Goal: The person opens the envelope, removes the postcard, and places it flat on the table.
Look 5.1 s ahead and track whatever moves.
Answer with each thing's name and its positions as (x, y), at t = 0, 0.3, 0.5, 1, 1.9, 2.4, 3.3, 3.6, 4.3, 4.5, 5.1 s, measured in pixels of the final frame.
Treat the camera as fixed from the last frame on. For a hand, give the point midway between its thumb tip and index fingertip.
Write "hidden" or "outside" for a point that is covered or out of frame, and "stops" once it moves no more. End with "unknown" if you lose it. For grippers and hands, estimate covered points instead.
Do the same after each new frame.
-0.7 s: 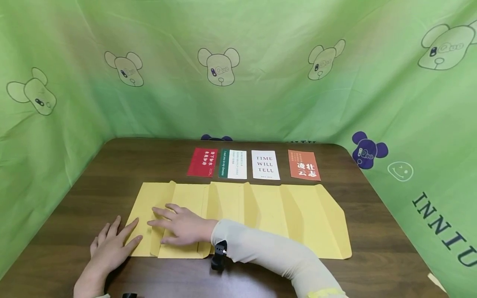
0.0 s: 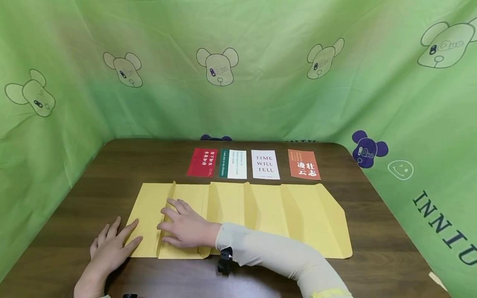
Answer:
right hand: (173, 233) (182, 234) (184, 237) (185, 238) (184, 226) (183, 219) (181, 222) (181, 224) (183, 225) stops

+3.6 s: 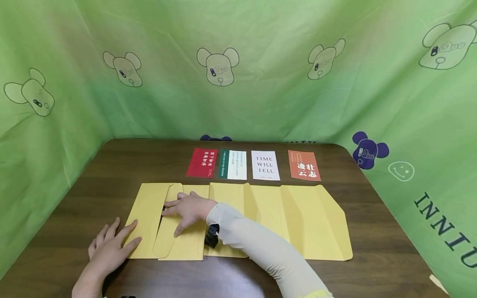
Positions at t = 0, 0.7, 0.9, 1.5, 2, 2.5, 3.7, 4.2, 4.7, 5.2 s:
right hand: (180, 225) (182, 226) (183, 226) (184, 227) (184, 227) (183, 224) (182, 204) (181, 209) stops

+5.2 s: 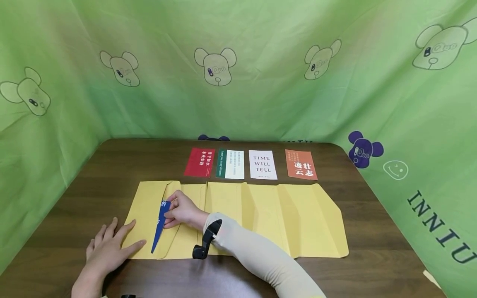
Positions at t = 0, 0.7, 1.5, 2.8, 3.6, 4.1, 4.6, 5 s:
blue postcard: (160, 222) (163, 224) (165, 224) (168, 222) (172, 220) (175, 218) (177, 217) (180, 217)
right hand: (178, 208) (184, 206) (185, 205) (191, 203) (198, 202) (203, 200) (206, 199) (208, 199)

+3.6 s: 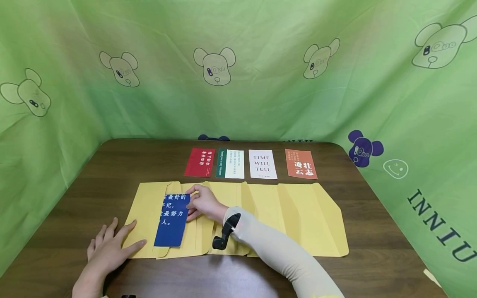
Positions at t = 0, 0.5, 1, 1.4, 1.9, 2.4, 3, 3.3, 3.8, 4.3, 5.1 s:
blue postcard: (172, 219) (175, 218) (177, 217) (180, 217) (182, 216) (182, 214) (179, 210) (177, 205) (177, 196) (178, 191) (178, 180)
right hand: (198, 202) (203, 200) (206, 199) (208, 198) (210, 197) (209, 194) (206, 189) (205, 183) (205, 180) (202, 174) (201, 173)

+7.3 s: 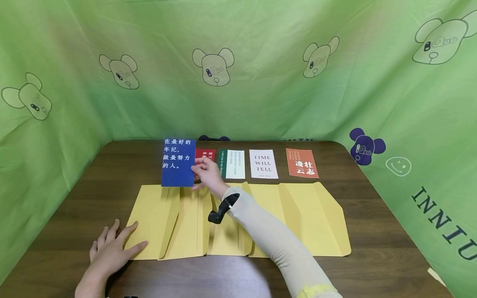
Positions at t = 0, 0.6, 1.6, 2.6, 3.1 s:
blue postcard: (179, 162) (169, 161) (166, 157) (171, 165) (170, 164)
right hand: (203, 165) (195, 164) (189, 164) (194, 169) (195, 169)

